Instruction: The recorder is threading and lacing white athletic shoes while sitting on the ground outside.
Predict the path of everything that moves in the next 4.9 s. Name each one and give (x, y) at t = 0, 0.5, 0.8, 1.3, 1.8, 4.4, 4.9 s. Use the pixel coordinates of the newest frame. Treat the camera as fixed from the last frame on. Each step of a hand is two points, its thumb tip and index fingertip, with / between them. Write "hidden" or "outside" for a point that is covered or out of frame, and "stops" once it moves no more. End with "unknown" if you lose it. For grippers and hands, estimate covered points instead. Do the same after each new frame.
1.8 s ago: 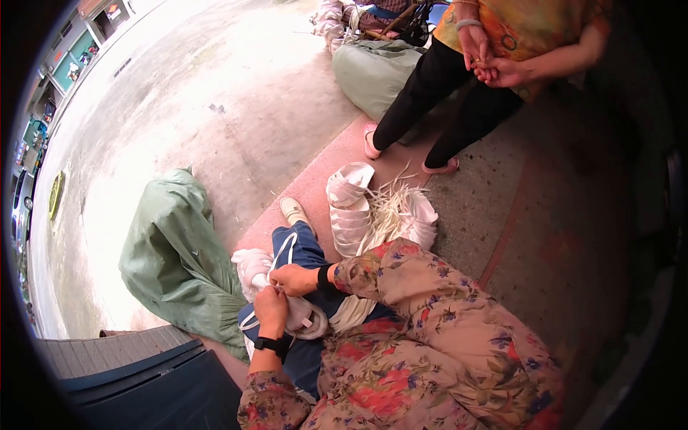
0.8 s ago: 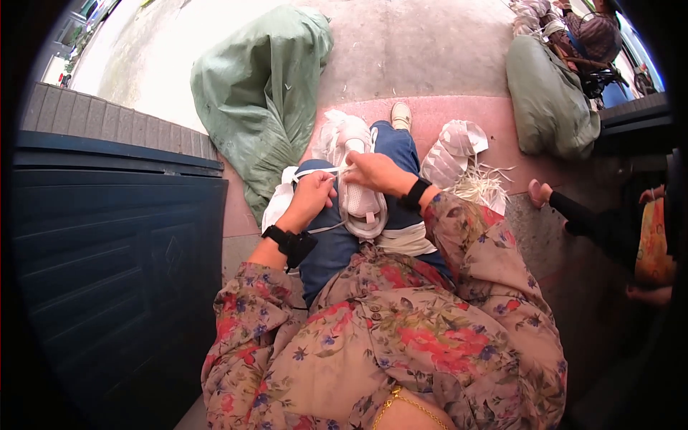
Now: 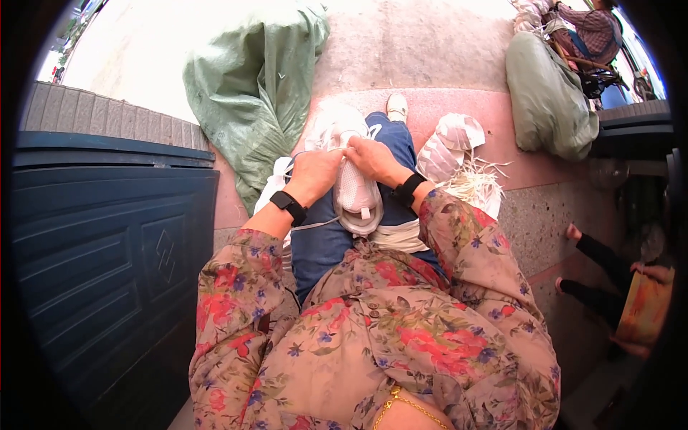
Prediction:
white athletic shoe: (356, 187) (356, 186) (356, 189) (361, 193) (373, 194) (356, 183) (358, 191)
flat white shoelace: (344, 150) (350, 160) (346, 161) (351, 168) (382, 150) (451, 126) (388, 151)
left hand: (336, 163)/(335, 161) (336, 164)/(333, 163) (342, 170)/(334, 164) (349, 180)/(352, 168) (388, 164)/(386, 162) (354, 140)/(360, 132) (343, 161)/(341, 160)
right hand: (347, 151)/(355, 152) (359, 160)/(358, 171) (350, 167)/(354, 171) (359, 182)/(363, 185) (395, 148)/(382, 148) unknown

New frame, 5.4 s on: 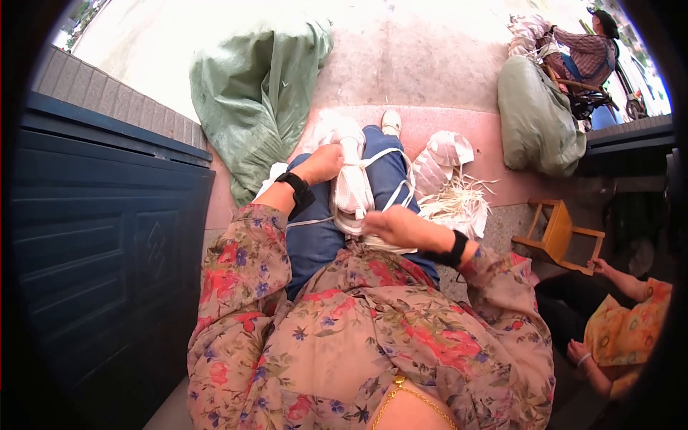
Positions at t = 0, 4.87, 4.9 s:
flat white shoelace: (382, 155) (352, 162) (349, 163)
left hand: (343, 157)/(339, 159) (190, 152)/(190, 158) (224, 153)/(219, 160)
right hand: (368, 231)/(369, 229) (444, 142)/(440, 142) (408, 158)/(403, 161)

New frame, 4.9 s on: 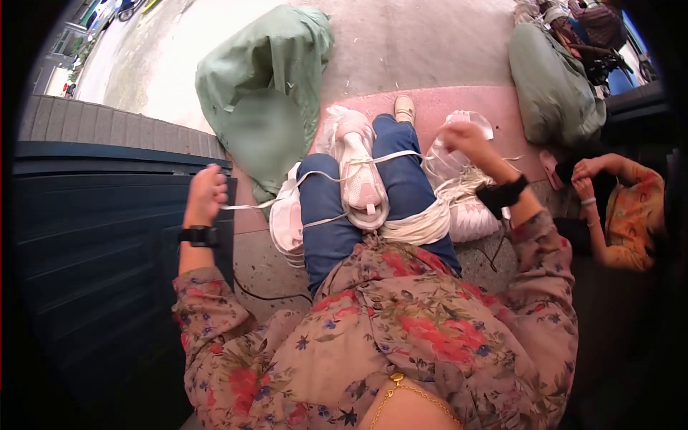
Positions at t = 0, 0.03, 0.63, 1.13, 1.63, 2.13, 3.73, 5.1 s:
flat white shoelace: (362, 162) (361, 163) (365, 167) (361, 168) (363, 168) (363, 169) (437, 151) (395, 116)
left hand: (206, 169)/(208, 175) (239, 166)/(235, 173) (338, 182)/(336, 181) (339, 175)/(336, 176) (352, 176)/(347, 177) (346, 185)/(340, 182) (361, 169)/(357, 163) (333, 175)/(330, 171)
right hand: (457, 131)/(453, 131) (420, 151)/(417, 155) (389, 170)/(387, 168) (386, 173)/(384, 170) (382, 175)/(381, 172) (379, 177)/(389, 177) (623, 67)/(622, 84) unknown

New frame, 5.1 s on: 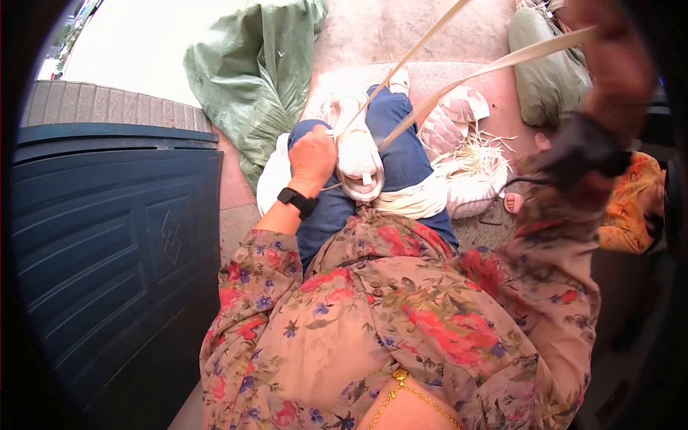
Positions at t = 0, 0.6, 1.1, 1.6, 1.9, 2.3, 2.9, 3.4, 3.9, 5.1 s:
flat white shoelace: (392, 77) (405, 87) (408, 95) (366, 122) (360, 134) (359, 136) (355, 136) (359, 136) (362, 134) (458, 113)
left hand: (325, 137)/(322, 133) (348, 126)/(346, 127) (337, 124)/(330, 131) (199, 72)/(207, 77) (164, 122)/(171, 122) (336, 146)/(337, 146) (333, 142)/(328, 146) (345, 144)/(333, 142) (347, 135)/(340, 133) (371, 123)/(371, 118)

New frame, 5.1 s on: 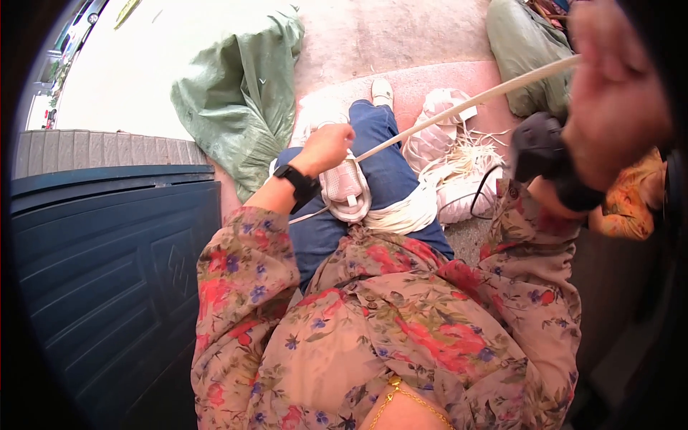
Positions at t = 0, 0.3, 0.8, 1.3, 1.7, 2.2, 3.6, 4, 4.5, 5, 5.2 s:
flat white shoelace: (417, 128) (335, 159) (320, 162) (391, 141) (391, 140) (396, 144) (340, 161) (341, 159) (341, 158) (353, 149) (325, 126)
left hand: (346, 145)/(346, 139) (314, 163)/(317, 146) (303, 156)/(304, 145) (314, 156)/(317, 152) (332, 168)/(332, 169) (335, 165)/(337, 168) (329, 173)/(325, 174) (337, 175)/(335, 174) (341, 168)/(331, 155) (347, 155)/(348, 151) (276, 52)/(285, 56)

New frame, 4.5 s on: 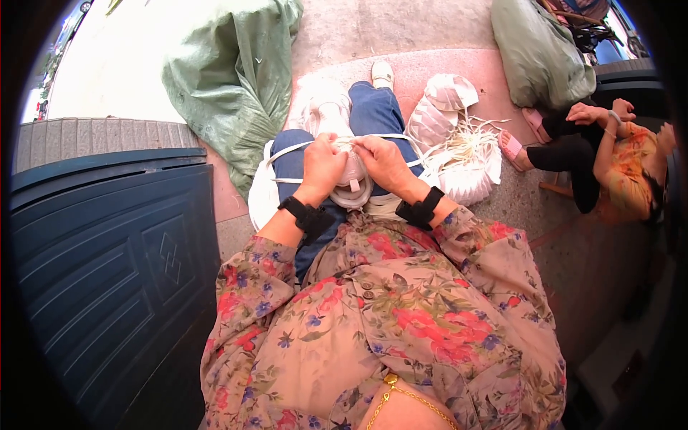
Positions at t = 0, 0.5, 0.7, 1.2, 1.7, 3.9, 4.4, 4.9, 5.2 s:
flat white shoelace: (344, 141) (359, 132) (332, 106) (291, 87) (341, 141) (336, 145) (337, 144) (341, 153) (343, 150)
left hand: (344, 151)/(334, 136) (352, 137)/(352, 133) (282, 23)/(292, 28) (236, 52)/(238, 46) (335, 156)/(335, 134) (330, 136)/(330, 136) (328, 134)/(324, 134) (315, 143)/(321, 136) (326, 151)/(325, 146)
right hand: (360, 147)/(354, 143) (376, 110)/(365, 110) (379, 119)/(371, 117) (354, 149)/(353, 151) (351, 150)/(349, 137) (346, 139)/(339, 129) (343, 136)/(337, 126) (358, 125)/(353, 114) (370, 140)/(366, 136)

